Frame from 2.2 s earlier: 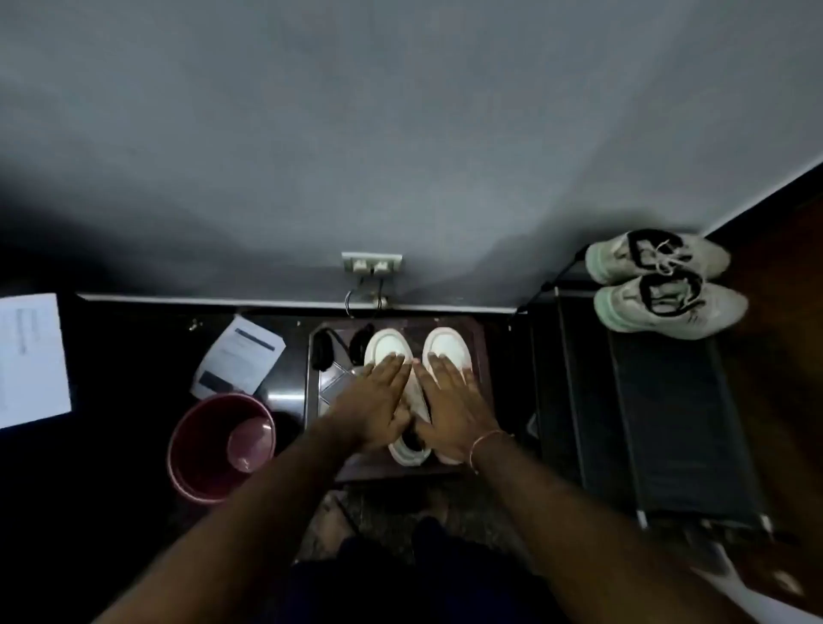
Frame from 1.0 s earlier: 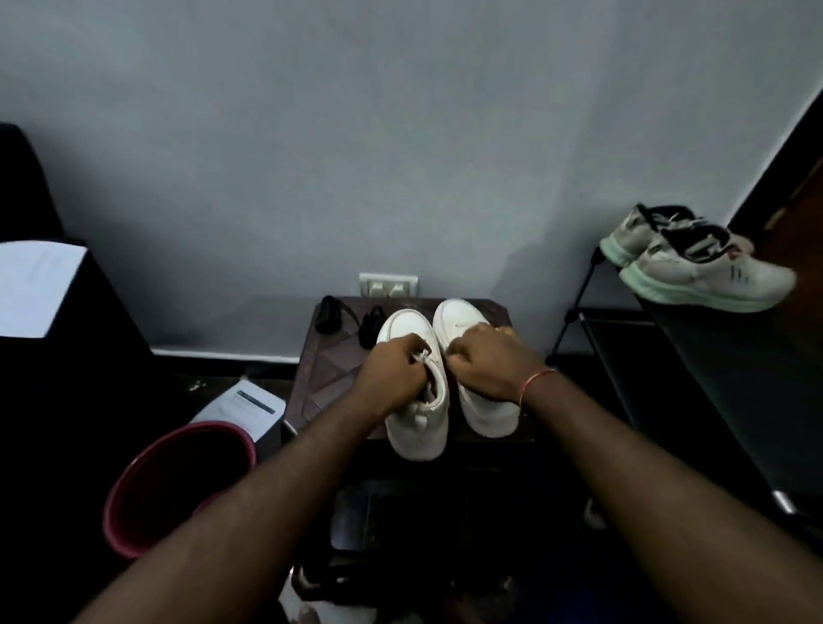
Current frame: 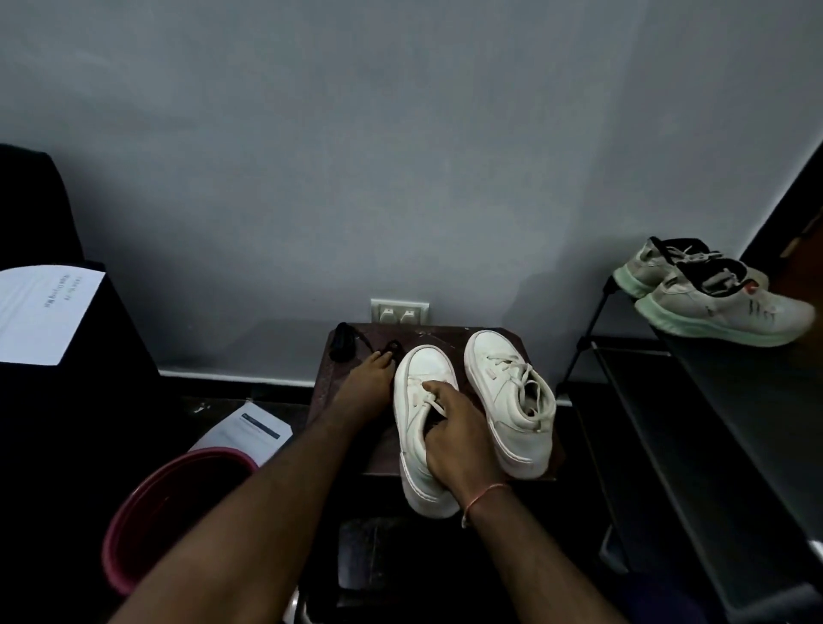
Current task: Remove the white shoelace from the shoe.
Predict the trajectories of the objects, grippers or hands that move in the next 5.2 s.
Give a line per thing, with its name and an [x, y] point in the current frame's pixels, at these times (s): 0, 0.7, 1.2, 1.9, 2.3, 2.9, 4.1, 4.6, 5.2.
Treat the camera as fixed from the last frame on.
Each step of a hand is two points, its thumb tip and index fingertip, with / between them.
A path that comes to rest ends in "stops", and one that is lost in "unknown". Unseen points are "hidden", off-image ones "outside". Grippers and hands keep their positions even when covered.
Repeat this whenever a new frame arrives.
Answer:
white sneaker: [426, 428] [427, 429] [430, 430] [428, 441] [428, 442] [430, 443] [426, 454] stops
white shoelace: [428, 401] [428, 401] [426, 391] [413, 399] [368, 398] [456, 365] [432, 415] [458, 413] [442, 416]
left hand: [392, 401]/[388, 390] [380, 399]/[389, 377] [402, 385]/[406, 373] [391, 352]/[396, 355] [309, 332]/[329, 325] [351, 410]/[355, 416] [405, 417]/[395, 434] [442, 410]/[439, 404] [431, 416]/[433, 397]
right hand: [443, 420]/[421, 385] [436, 413]/[423, 386] [433, 417]/[430, 384] [449, 431]/[428, 404] [439, 405]/[430, 402] [573, 240]/[569, 251] [459, 426]/[462, 433] [456, 419]/[472, 429] [452, 422]/[464, 422]

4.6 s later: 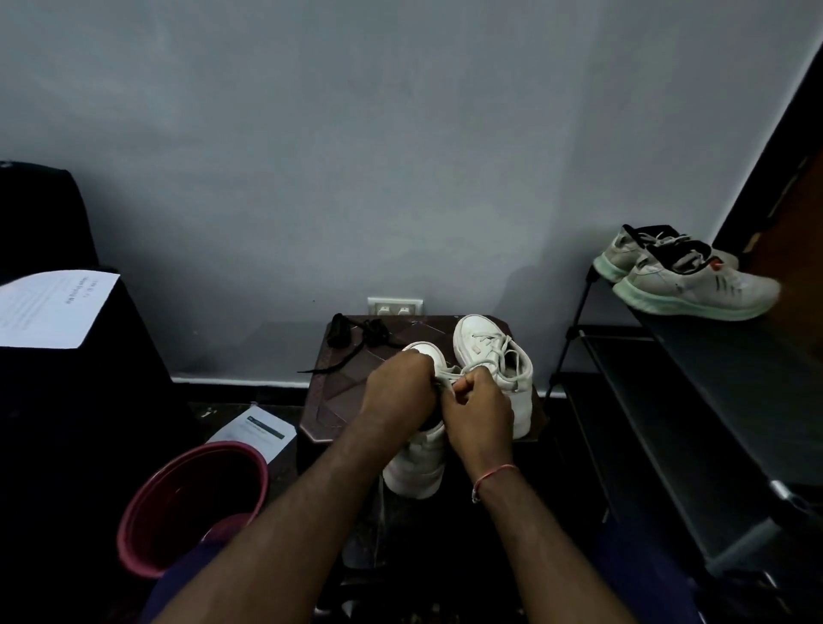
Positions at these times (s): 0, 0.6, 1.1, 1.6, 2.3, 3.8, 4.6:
white shoelace: [444, 378] [428, 379] [425, 380] [396, 370] [396, 360] [403, 351] [417, 375]
left hand: [429, 376]/[427, 372] [418, 378]/[419, 362] [428, 371]/[406, 378] [367, 302]/[377, 317] [376, 305]/[377, 323] [403, 288]/[394, 282] [402, 376]/[404, 374]
right hand: [442, 383]/[457, 391] [438, 386]/[449, 385] [434, 384]/[444, 386] [431, 387]/[442, 390] [431, 384]/[435, 384] [431, 381]/[436, 385] [437, 387]/[439, 390]

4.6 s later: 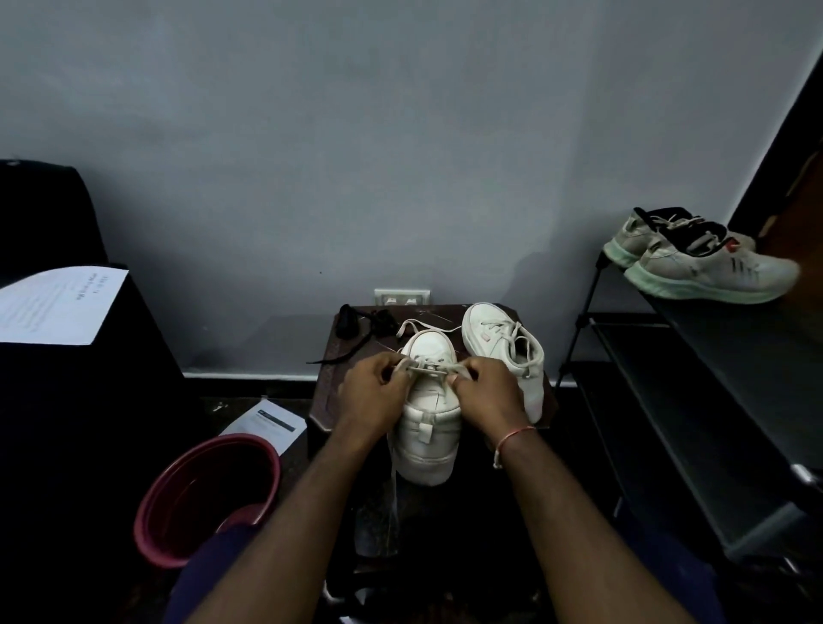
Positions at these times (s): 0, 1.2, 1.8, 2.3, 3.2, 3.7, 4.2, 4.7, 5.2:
white shoelace: [426, 363] [431, 361] [434, 347] [448, 357] [452, 350] [421, 359] [428, 364] [428, 366] [415, 332]
right hand: [447, 375]/[449, 378] [442, 351]/[441, 340] [457, 319]/[459, 320] [456, 316]/[450, 318] [470, 305]/[467, 313] [426, 365]/[422, 359] [437, 319]/[439, 334] [443, 293]/[446, 314] [387, 249]/[394, 248]

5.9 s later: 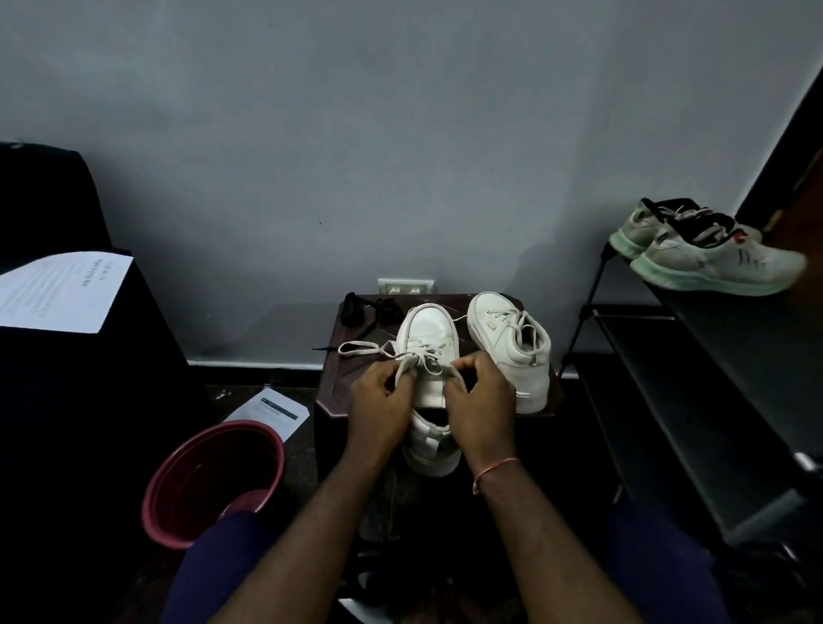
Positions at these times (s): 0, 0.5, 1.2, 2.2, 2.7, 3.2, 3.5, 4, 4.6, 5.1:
white shoelace: [411, 354] [358, 356] [432, 347] [436, 351] [437, 353] [434, 349] [433, 347] [430, 343] [393, 430] [396, 432]
left hand: [413, 364]/[416, 365] [436, 361]/[445, 355] [426, 346]/[431, 334] [443, 357]/[441, 358] [451, 313]/[457, 330] [440, 361]/[435, 362] [436, 366]/[433, 357] [427, 299]/[438, 314] [434, 371]/[429, 364] [434, 353]/[434, 349]
right hand: [447, 376]/[448, 370] [440, 394]/[446, 382] [443, 389]/[452, 380] [437, 385]/[451, 381] [436, 379]/[454, 385] [439, 386]/[451, 381] [436, 388]/[447, 377] [441, 390]/[453, 388] [430, 392]/[446, 378] [437, 384]/[450, 382]

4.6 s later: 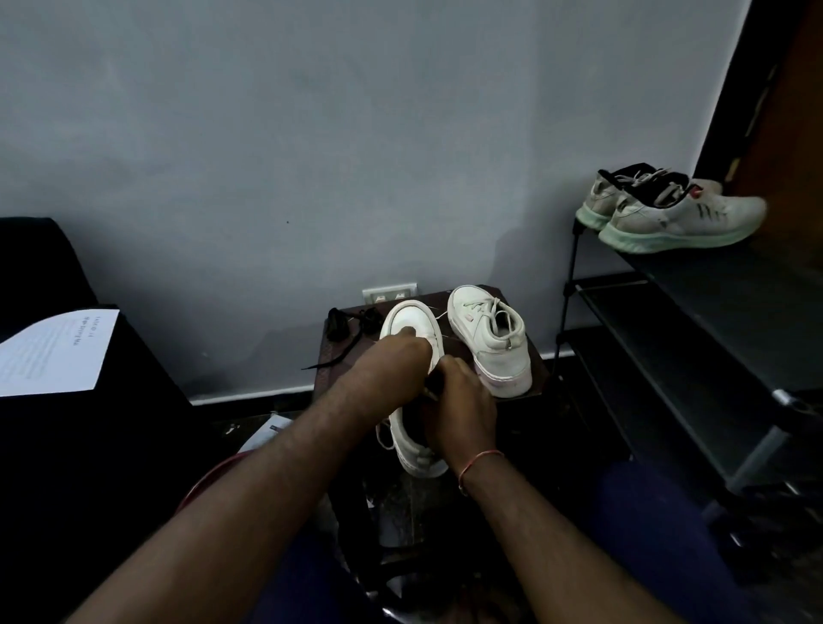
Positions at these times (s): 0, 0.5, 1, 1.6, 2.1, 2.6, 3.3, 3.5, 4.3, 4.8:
white shoelace: [385, 434] [387, 435] [407, 360] [415, 358] [414, 359] [409, 359] [404, 361] [399, 360] [409, 363] [411, 358]
left hand: [416, 371]/[410, 365] [412, 353]/[413, 349] [410, 311]/[418, 316] [418, 358]/[399, 363] [433, 335]/[415, 356] [415, 318]/[425, 337] [441, 295]/[446, 285] [412, 296]/[403, 308] [414, 401]/[413, 393] [401, 394]/[399, 387]
right hand: [414, 392]/[427, 376] [420, 383]/[432, 378] [417, 381]/[434, 382] [428, 396]/[430, 387] [424, 383]/[429, 377] [426, 388]/[432, 385] [433, 378]/[437, 373] [431, 377]/[440, 376] [431, 370]/[437, 369] [442, 374]/[437, 368]

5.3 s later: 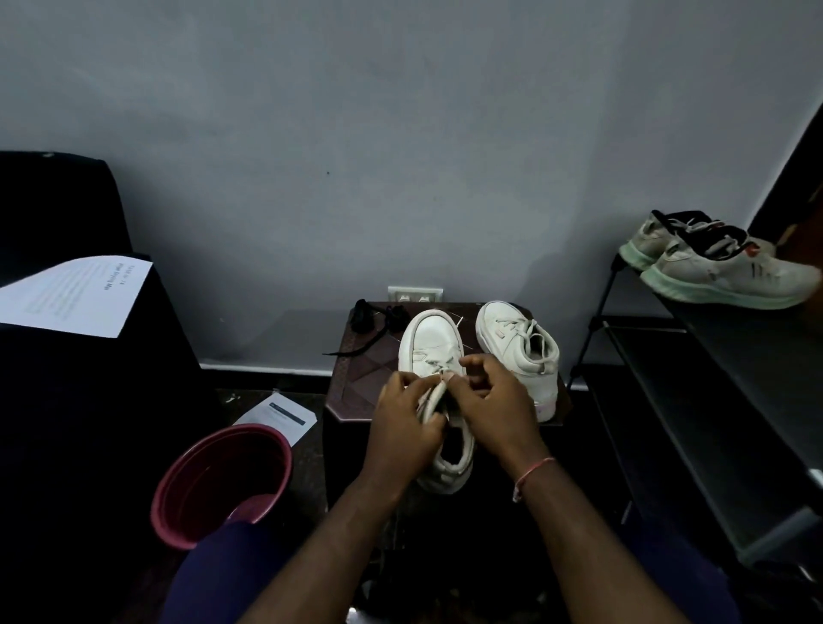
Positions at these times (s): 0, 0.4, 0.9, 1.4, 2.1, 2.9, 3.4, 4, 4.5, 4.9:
white shoelace: [438, 363] [431, 361] [432, 353] [428, 347] [445, 368] [426, 363] [458, 411] [457, 405] [441, 383] [428, 373]
left hand: [439, 414]/[441, 376] [440, 413]/[439, 382] [426, 399]/[420, 385] [425, 404]/[419, 388] [433, 404]/[424, 389] stops
right hand: [445, 375]/[456, 361] [438, 371]/[433, 369] [436, 347]/[430, 355] [415, 313]/[427, 327] [450, 298]/[458, 314] [426, 379]/[435, 367] [433, 380]/[437, 367] [418, 372]/[427, 366] [413, 340]/[416, 352] [434, 374]/[441, 368]

